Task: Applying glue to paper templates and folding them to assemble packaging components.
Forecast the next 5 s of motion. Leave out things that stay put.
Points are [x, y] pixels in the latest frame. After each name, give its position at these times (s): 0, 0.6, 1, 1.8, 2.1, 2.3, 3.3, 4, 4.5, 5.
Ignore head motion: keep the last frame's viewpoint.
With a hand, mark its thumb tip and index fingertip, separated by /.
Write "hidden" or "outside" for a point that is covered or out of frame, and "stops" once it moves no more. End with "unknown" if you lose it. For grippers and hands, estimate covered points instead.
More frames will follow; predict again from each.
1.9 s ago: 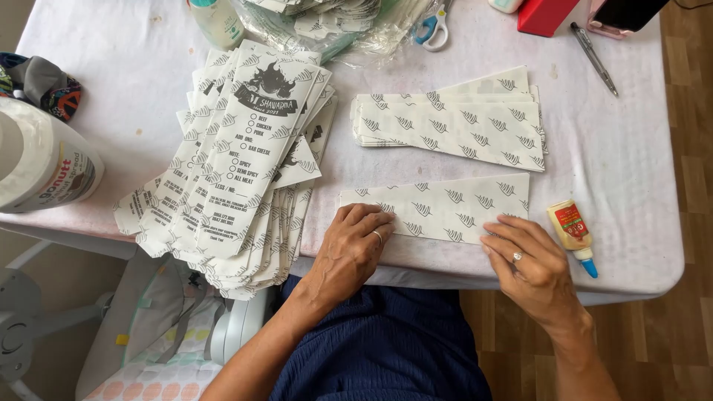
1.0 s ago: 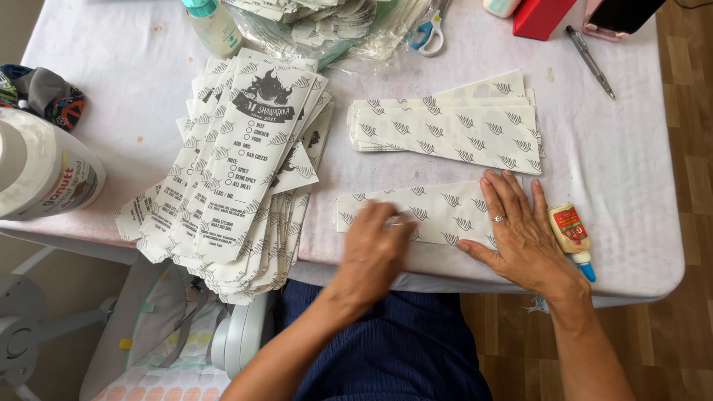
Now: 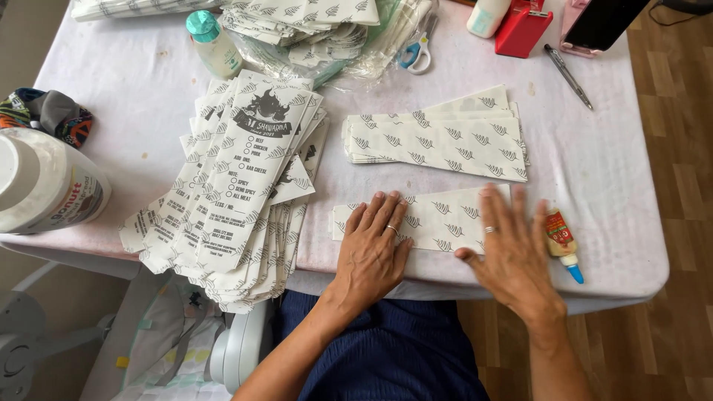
small glue bottle with blue nozzle: [560, 238] [560, 238] [560, 238] [585, 244] [478, 237] [500, 241] [421, 232] [562, 233] stops
printed paper wrapper template: [428, 221] [423, 257] [431, 146] [434, 138] stops
printed paper wrapper template: [252, 170] [252, 170] [252, 150] [441, 214] [441, 210] [441, 211] [440, 207] [435, 215] [431, 215] [430, 243]
left hand: [411, 242]/[405, 201] [392, 278]/[428, 246] [220, 159]/[194, 136] [393, 227]/[393, 223] [385, 203]/[379, 208] [387, 206]/[381, 209] [384, 194]/[383, 194] [394, 262]/[402, 232] [370, 266]/[379, 226] [382, 271]/[424, 232]
right hand: [448, 261]/[483, 194] [501, 202]/[506, 169] [486, 191]/[456, 172] [572, 247]/[590, 240] [467, 245]/[484, 226] [480, 243]/[499, 231] [406, 236]/[422, 228] [561, 229]/[569, 201] [483, 286]/[506, 231] [474, 174]/[467, 146]

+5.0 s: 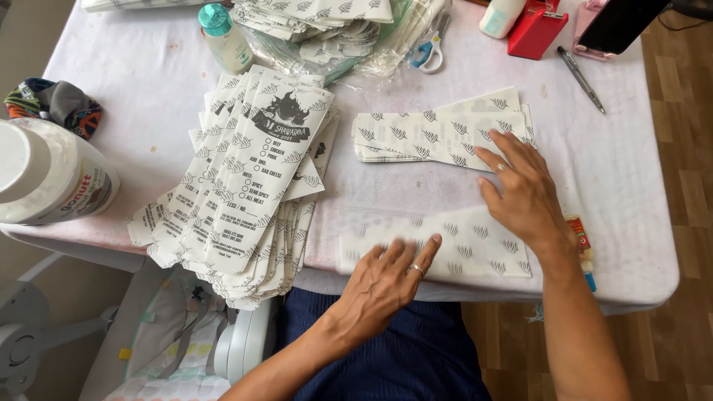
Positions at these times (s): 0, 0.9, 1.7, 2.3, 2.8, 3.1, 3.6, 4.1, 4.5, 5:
small glue bottle with blue nozzle: [580, 242] [572, 240] [499, 253] [561, 267] [407, 237] [468, 241] [574, 248] stops
printed paper wrapper template: [439, 245] [448, 140] [448, 140] [448, 140] [448, 140] [448, 140] [448, 140] [448, 140] [448, 140] hidden
printed paper wrapper template: [264, 170] [446, 224] [450, 220] [451, 219] [451, 214] [446, 220] [440, 224] [441, 226] [435, 243] [445, 142]
left hand: [390, 272]/[434, 234] [410, 256]/[407, 233] [398, 213]/[393, 214] [397, 208]/[394, 210] [397, 201]/[395, 203] [401, 220]/[396, 222] [413, 284]/[423, 240] [417, 288]/[393, 219] [404, 269]/[429, 247] [231, 176]/[210, 144]
right hand: [485, 177]/[480, 148] [576, 252]/[597, 228] [495, 258]/[513, 245] [556, 266]/[580, 263] [401, 239]/[415, 233] [474, 242]/[498, 223] [460, 262]/[469, 233] [503, 280]/[524, 254] [514, 209]/[526, 198] [496, 190]/[473, 171]

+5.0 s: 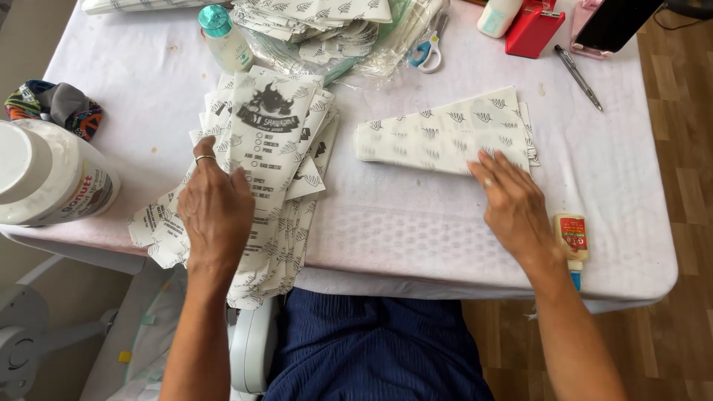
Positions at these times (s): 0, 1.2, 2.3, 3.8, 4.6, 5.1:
small glue bottle with blue nozzle: [572, 243] [472, 230] [446, 227] [581, 234] stops
printed paper wrapper template: [262, 167] [450, 203] [451, 202] [438, 208] [432, 208] [430, 210]
left hand: [230, 173]/[209, 142] [391, 199]/[386, 202] [391, 192]/[389, 196] [412, 226]/[412, 206] [442, 229]/[441, 201] [417, 254]/[384, 185]
right hand: [494, 184]/[471, 166] [462, 237]/[475, 222] [441, 233]/[460, 241] [466, 249]/[474, 211] [434, 236]/[445, 194] [507, 176]/[521, 151]

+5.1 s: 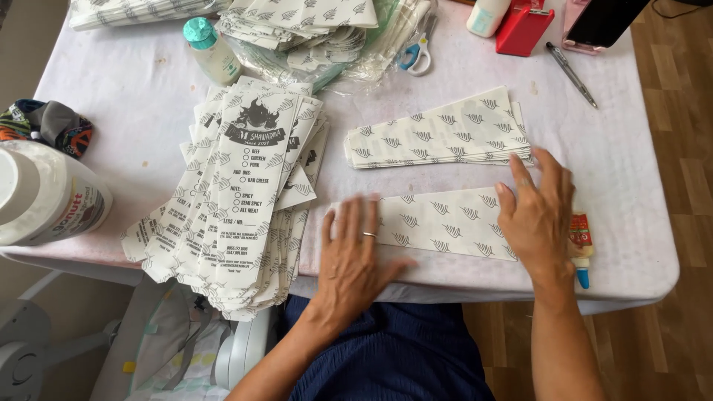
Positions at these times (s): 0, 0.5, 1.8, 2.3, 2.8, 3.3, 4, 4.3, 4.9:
small glue bottle with blue nozzle: [579, 241] [579, 241] [489, 253] [600, 264] [512, 253] [390, 239] [562, 248] stops
printed paper wrapper template: [423, 221] [455, 126] [436, 140] stops
printed paper wrapper template: [247, 184] [367, 216] [446, 218] [445, 215] [442, 213] [443, 209] [414, 224] stops
left hand: [412, 265]/[375, 197] [345, 231]/[343, 204] [385, 221]/[383, 221] [384, 216]/[378, 216] [382, 210]/[376, 212] [378, 205]/[378, 208] [368, 249]/[376, 246] [369, 248]/[378, 243] [370, 245]/[373, 248]
right hand: [501, 183]/[513, 158] [484, 168]/[463, 147] [478, 258]/[498, 243] [594, 258]/[620, 265] [508, 254]/[526, 248] [380, 244]/[392, 233] [492, 263]/[489, 259] [482, 256]/[477, 252] [454, 245]/[458, 195]

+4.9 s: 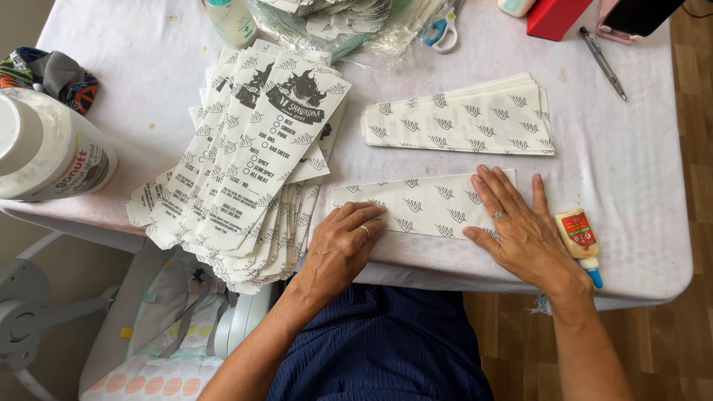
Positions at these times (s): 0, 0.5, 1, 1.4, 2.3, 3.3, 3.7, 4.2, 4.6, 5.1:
small glue bottle with blue nozzle: [578, 238] [578, 238] [578, 238] [578, 238] [615, 235] [607, 248] [538, 238] [403, 219] [574, 229] [582, 235]
printed paper wrapper template: [428, 205] [424, 207] [427, 208] [478, 139] [464, 133] stops
printed paper wrapper template: [264, 150] [264, 150] [264, 150] [356, 184] [456, 204] [456, 200] [456, 196] [462, 192] [452, 206] [444, 206]
left hand: [381, 223]/[384, 228] [390, 218]/[395, 192] [419, 241]/[403, 188] [326, 200]/[313, 185] [405, 231]/[405, 210] [395, 189]/[390, 190] [391, 184]/[385, 186] [391, 183]/[390, 184] [395, 228]/[397, 217] [388, 231]/[401, 221]
right hand: [467, 230]/[475, 178] [461, 239]/[472, 179] [473, 184]/[479, 150] [507, 180]/[488, 171] [613, 236]/[623, 229] [605, 244]/[632, 249] [536, 238]/[558, 234] [399, 220]/[414, 214] [586, 215]/[617, 212] [504, 240]/[500, 239]

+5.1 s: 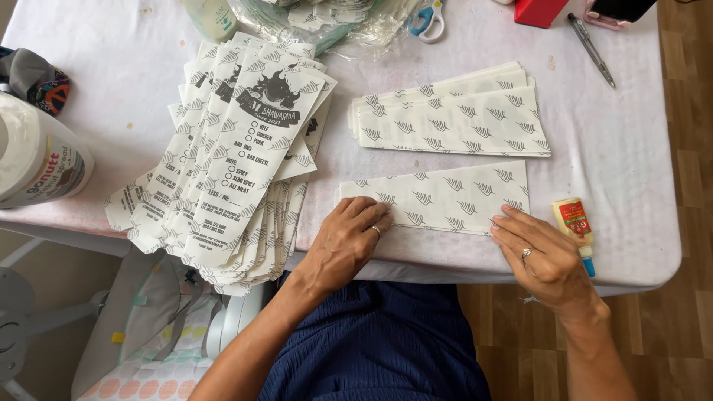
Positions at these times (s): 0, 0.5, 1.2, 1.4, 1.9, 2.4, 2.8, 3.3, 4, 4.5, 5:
small glue bottle with blue nozzle: [574, 226] [574, 226] [574, 226] [574, 226] [574, 226] [574, 226] [574, 226] [574, 226] [574, 226] [573, 220] [618, 235]
printed paper wrapper template: [437, 198] [438, 199] [437, 201] [437, 200] [436, 201] [440, 200] [445, 200] [441, 202] [451, 128] [455, 123] [455, 123]
printed paper wrapper template: [245, 158] [245, 158] [245, 158] [245, 158] [245, 158] [245, 158] [245, 158] [245, 158] [240, 144] [454, 194] [455, 194]
left hand: [380, 225]/[393, 214] [376, 226]/[390, 215] [386, 226]/[398, 216] [426, 212]/[399, 218] [386, 207]/[392, 187] [401, 213]/[397, 178] [402, 217]/[379, 174] [399, 217]/[393, 182] [207, 150]/[185, 120] [395, 217]/[401, 195] [383, 216]/[391, 200]
right hand: [497, 232]/[493, 230] [496, 231]/[494, 235] [496, 239]/[493, 181] [494, 237]/[503, 165] [498, 237]/[506, 164] [446, 204]/[440, 180] [536, 185]/[545, 165] [500, 273]/[539, 215] [490, 157]/[466, 141] [565, 234]/[594, 204] [610, 238]/[615, 225]

